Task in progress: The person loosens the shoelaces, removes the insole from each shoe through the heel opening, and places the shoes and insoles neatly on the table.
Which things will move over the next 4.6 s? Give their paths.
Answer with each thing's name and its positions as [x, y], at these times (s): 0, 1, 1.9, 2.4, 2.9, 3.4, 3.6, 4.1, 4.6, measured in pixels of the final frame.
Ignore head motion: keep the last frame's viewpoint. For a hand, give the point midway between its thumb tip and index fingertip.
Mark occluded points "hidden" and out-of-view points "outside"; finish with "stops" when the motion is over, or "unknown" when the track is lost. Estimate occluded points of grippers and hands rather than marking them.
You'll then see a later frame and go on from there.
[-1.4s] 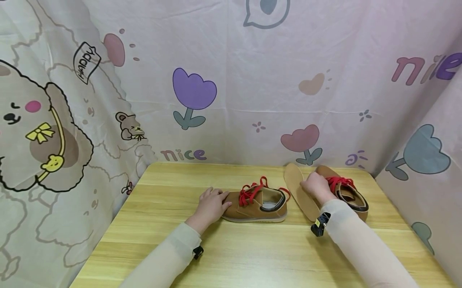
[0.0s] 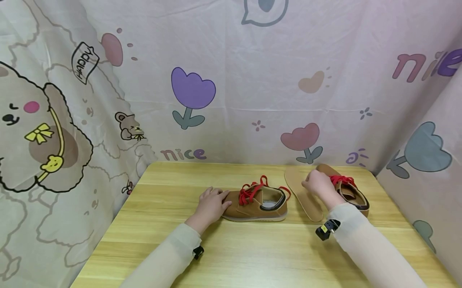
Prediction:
right hand: [305, 186] [282, 192] [282, 203] [274, 199] [276, 205] [269, 201] [268, 201] [263, 205] [262, 201]

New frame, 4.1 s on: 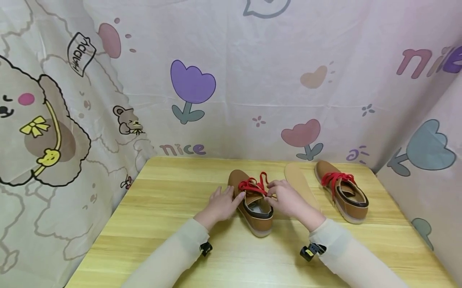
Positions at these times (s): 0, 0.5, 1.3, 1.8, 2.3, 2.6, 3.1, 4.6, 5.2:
brown shoe with red laces: [250, 202] [250, 201] [248, 201] [245, 200] [244, 200] [244, 199] [244, 200] [244, 199] [233, 198]
left hand: [234, 191] [234, 190] [235, 194] [232, 191] [232, 191] [232, 191] [231, 191] [254, 189] [240, 188]
right hand: [263, 202] [261, 198] [254, 197] [248, 197] [249, 198] [252, 196] [261, 194] [278, 197] [288, 194]

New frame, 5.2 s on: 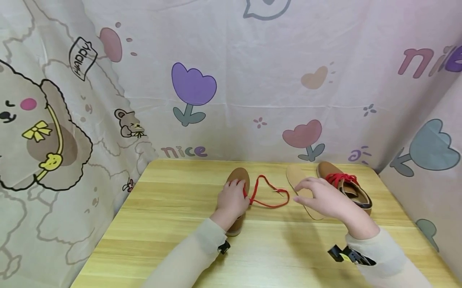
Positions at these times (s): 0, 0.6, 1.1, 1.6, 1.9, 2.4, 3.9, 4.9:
brown shoe with red laces: [235, 200] [211, 198] [198, 198] [188, 198] [184, 197] [174, 197] [152, 196] [148, 194]
left hand: [242, 190] [216, 188] [202, 187] [190, 187] [185, 186] [176, 185] [156, 186] [150, 185]
right hand: [291, 196] [296, 194] [301, 194] [305, 193] [306, 193] [307, 193] [330, 184] [340, 180]

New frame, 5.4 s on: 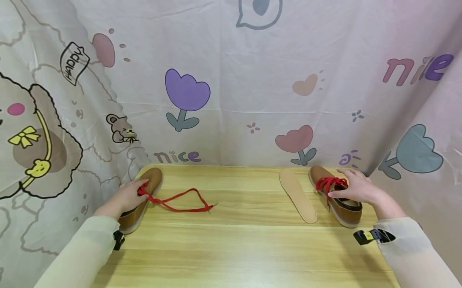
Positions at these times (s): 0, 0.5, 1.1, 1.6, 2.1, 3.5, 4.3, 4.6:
left hand: [141, 189] [143, 186] [152, 181] [161, 184] [173, 187] [189, 189] [200, 192] [204, 192]

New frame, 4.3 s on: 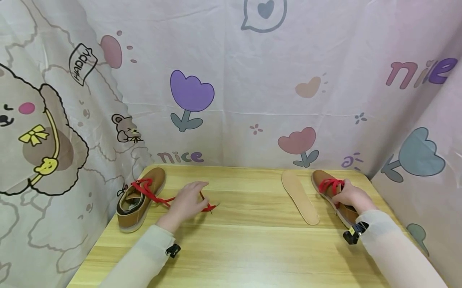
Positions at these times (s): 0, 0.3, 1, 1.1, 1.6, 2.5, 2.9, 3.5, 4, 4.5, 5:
brown shoe with red laces: [339, 198] [340, 198] [335, 197] [334, 197] [322, 197] [303, 200] [298, 203] [287, 206] [284, 207] [279, 210] [272, 217]
left hand: [203, 192] [207, 192] [224, 192] [226, 191] [236, 191] [254, 189] [259, 190] [264, 196] [263, 201] [256, 205] [248, 212]
right hand: [339, 194] [340, 194] [335, 194] [333, 194] [321, 194] [300, 198] [294, 200] [283, 206] [280, 208] [273, 210] [267, 216]

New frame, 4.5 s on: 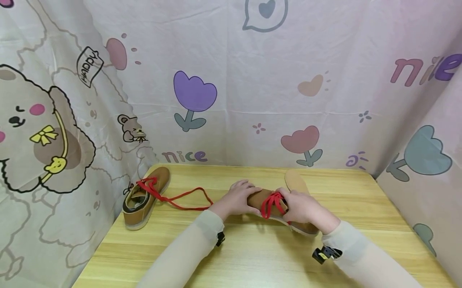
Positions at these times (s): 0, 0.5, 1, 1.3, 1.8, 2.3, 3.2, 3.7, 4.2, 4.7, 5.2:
brown shoe with red laces: [281, 209] [274, 215] [270, 219] [268, 220] [269, 220] [269, 220] [262, 221] [257, 221] [255, 221] [252, 220] [251, 219]
left hand: [258, 203] [251, 210] [247, 215] [245, 217] [244, 217] [244, 217] [234, 219] [228, 220] stops
right hand: [276, 209] [269, 214] [265, 219] [264, 220] [266, 220] [281, 220] [282, 220] [278, 219] [277, 219] [275, 217] [273, 213]

